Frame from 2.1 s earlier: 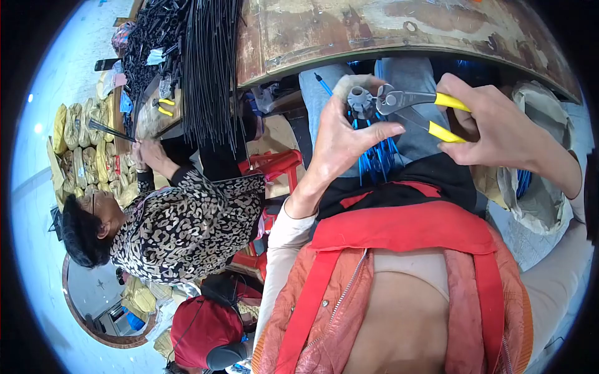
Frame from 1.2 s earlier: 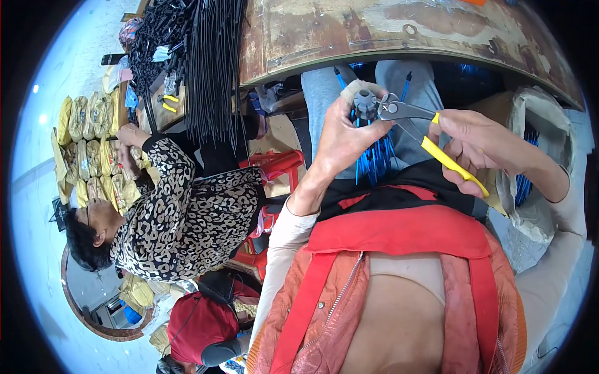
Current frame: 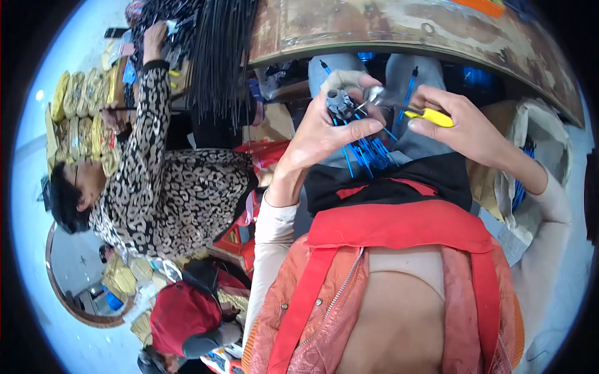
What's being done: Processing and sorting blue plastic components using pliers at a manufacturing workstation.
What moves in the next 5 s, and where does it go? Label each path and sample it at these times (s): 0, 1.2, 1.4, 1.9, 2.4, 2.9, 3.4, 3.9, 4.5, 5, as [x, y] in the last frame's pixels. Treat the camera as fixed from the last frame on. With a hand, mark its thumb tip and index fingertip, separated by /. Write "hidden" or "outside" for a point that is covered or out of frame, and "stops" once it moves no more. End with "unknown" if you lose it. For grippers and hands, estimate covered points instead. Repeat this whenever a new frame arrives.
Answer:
yellow-handled pliers: [410, 109] [357, 78] [363, 75] [378, 47] [417, 40] [409, 25] [421, 82] [433, 84] [418, 41] [438, 57]
blue umbrella rib assembly: [363, 142] [359, 126] [362, 127] [373, 108] [371, 87] [370, 91] [364, 92] [374, 87] [366, 81] [376, 86]
left hand: [382, 128]/[372, 89] [359, 118]/[363, 66] [363, 118]/[369, 64] [382, 94]/[387, 45] [388, 67]/[376, 55] [387, 71]/[376, 55] [389, 86]/[382, 53] [406, 84]/[405, 52] [405, 73]/[398, 41] [412, 82]/[405, 49]
right hand: [416, 126]/[419, 111] [360, 101]/[360, 86] [365, 100]/[367, 86] [377, 81]/[379, 66] [442, 69]/[411, 33] [445, 35]/[397, 2] [436, 120]/[427, 88] [446, 126]/[435, 90] [447, 66]/[449, 46] [443, 54]/[473, 96]

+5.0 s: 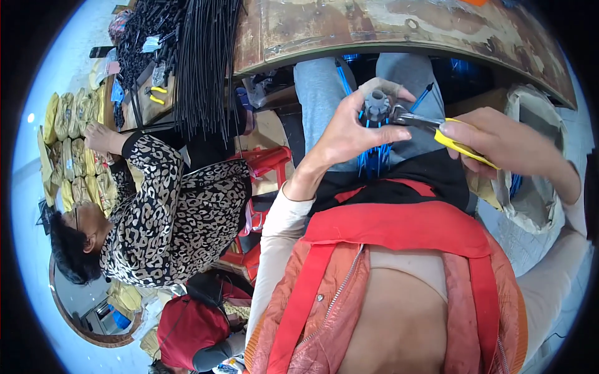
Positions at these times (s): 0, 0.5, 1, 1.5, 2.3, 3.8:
yellow-handled pliers: [438, 131] [431, 147] [426, 142] [418, 123] [489, 53] [489, 53]
blue umbrella rib assembly: [374, 145] [371, 156] [368, 156] [366, 150] [390, 108] [389, 184]
left hand: [408, 143]/[405, 105] [401, 162]/[392, 128] [398, 142]/[385, 123] [397, 138]/[384, 119] [292, 75]/[313, 73] [383, 187]/[381, 173]
right hand: [444, 123]/[464, 155] [440, 146]/[453, 176] [436, 163]/[453, 144] [431, 131]/[457, 141] [404, 151]/[403, 102] [396, 183]/[394, 170]

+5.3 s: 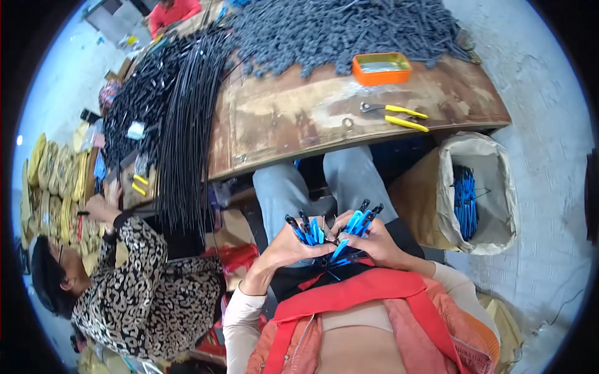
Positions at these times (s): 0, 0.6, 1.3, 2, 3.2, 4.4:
blue umbrella rib assembly: [332, 238] [295, 226] [321, 210] [326, 231] [336, 252] [324, 250]
grey plastic umbrella runner: hidden hidden [373, 29] [323, 150] [336, 240] [322, 244]
left hand: [334, 249]/[327, 241] [281, 234]/[285, 222] [309, 225]/[321, 207] [319, 245]/[321, 231] [331, 261]/[327, 241] [324, 258]/[317, 239]
right hand: [342, 239]/[336, 233] [382, 93]/[376, 91] [369, 31]/[373, 29] [337, 141]/[335, 139] [335, 230]/[333, 229] [352, 244]/[320, 218]

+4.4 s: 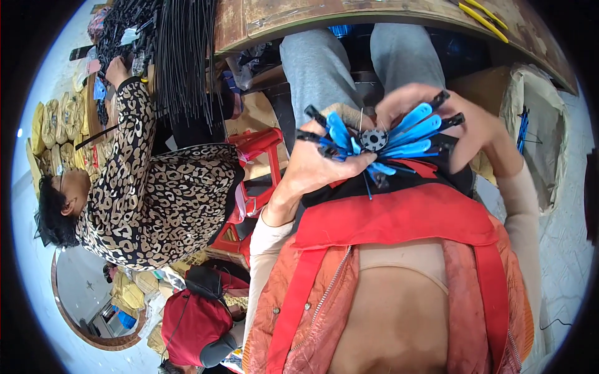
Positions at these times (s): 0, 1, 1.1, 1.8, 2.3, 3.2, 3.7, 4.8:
yellow-handled pliers: [479, 16] [479, 16] [479, 16] [479, 16] [479, 16] [479, 16] [479, 16] [442, 137]
blue umbrella rib assembly: [376, 148] [402, 169] [401, 167] [396, 100] [402, 121] [417, 147] [409, 145] [392, 131]
grey plastic umbrella runner: [374, 139] [398, 163] [399, 160] [400, 131] [400, 113] [412, 140] [404, 137] [382, 132]
left hand: [372, 158]/[366, 130] [378, 164]/[381, 148] [377, 163]/[379, 148] [390, 138]/[375, 110] [382, 107]/[386, 92] [415, 160]/[416, 136] [410, 147]/[413, 132] [412, 145]/[401, 118]
right hand: [421, 151]/[375, 102] [406, 181]/[401, 154] [406, 180]/[402, 152] [402, 98]/[401, 82] [433, 144]/[426, 92] [415, 159]/[411, 151] [412, 150]/[409, 146] [444, 135]/[430, 108]

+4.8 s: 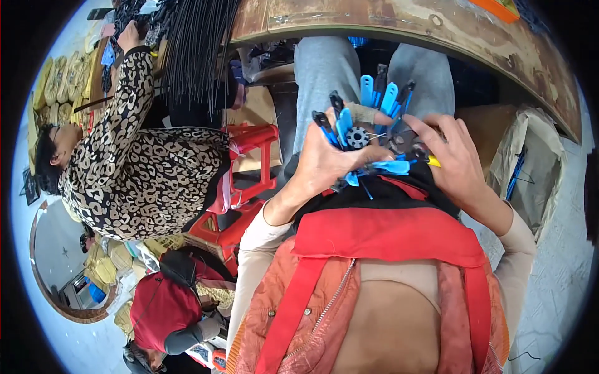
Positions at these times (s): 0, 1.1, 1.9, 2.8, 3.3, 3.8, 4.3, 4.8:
yellow-handled pliers: [421, 152] [409, 138] [396, 164] [479, 36] [486, 44] stops
blue umbrella rib assembly: [367, 138] [352, 143] [339, 149] [392, 79] hidden hidden hidden hidden
left hand: [386, 155]/[379, 127] [377, 150]/[378, 120] [368, 164]/[369, 138] [295, 38]/[323, 15] [528, 98]/[529, 95] [502, 206]/[515, 205] [485, 197]/[496, 199] [487, 199]/[498, 203]
right hand: [425, 152]/[413, 121] [429, 161]/[428, 133] [401, 162]/[409, 179] [458, 57]/[462, 31] [571, 151]/[583, 144] [525, 172]/[524, 169] [493, 183]/[496, 181] [499, 182]/[499, 180]

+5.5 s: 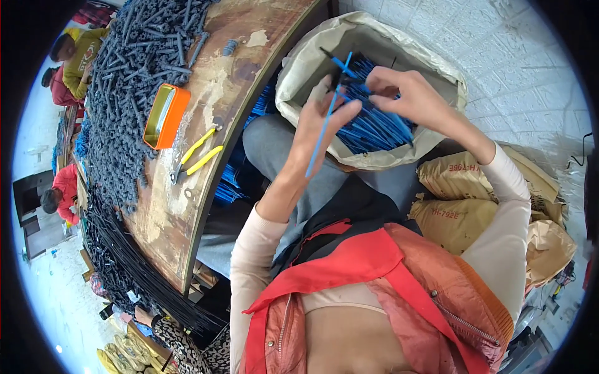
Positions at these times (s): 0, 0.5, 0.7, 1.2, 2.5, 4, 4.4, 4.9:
bunch of loose blue ribs: [339, 86] [319, 83] [300, 108] [272, 185] [308, 119] [249, 230] [242, 173] [248, 138]
small bunch of blue ribs: hidden hidden hidden hidden hidden hidden [395, 82] [364, 25]
left hand: [347, 102]/[340, 84] [282, 111]/[294, 80] [280, 86]/[281, 80] [255, 185]/[256, 174] [299, 101]/[307, 93] [214, 226]/[207, 220] [235, 168]/[242, 160] [235, 105]/[244, 92]
right hand: [377, 100]/[375, 91] [360, 106]/[353, 94] [327, 114]/[321, 103] [368, 109]/[371, 98] [317, 106]/[319, 125] [376, 91]/[375, 87] [398, 88]/[398, 83] outside

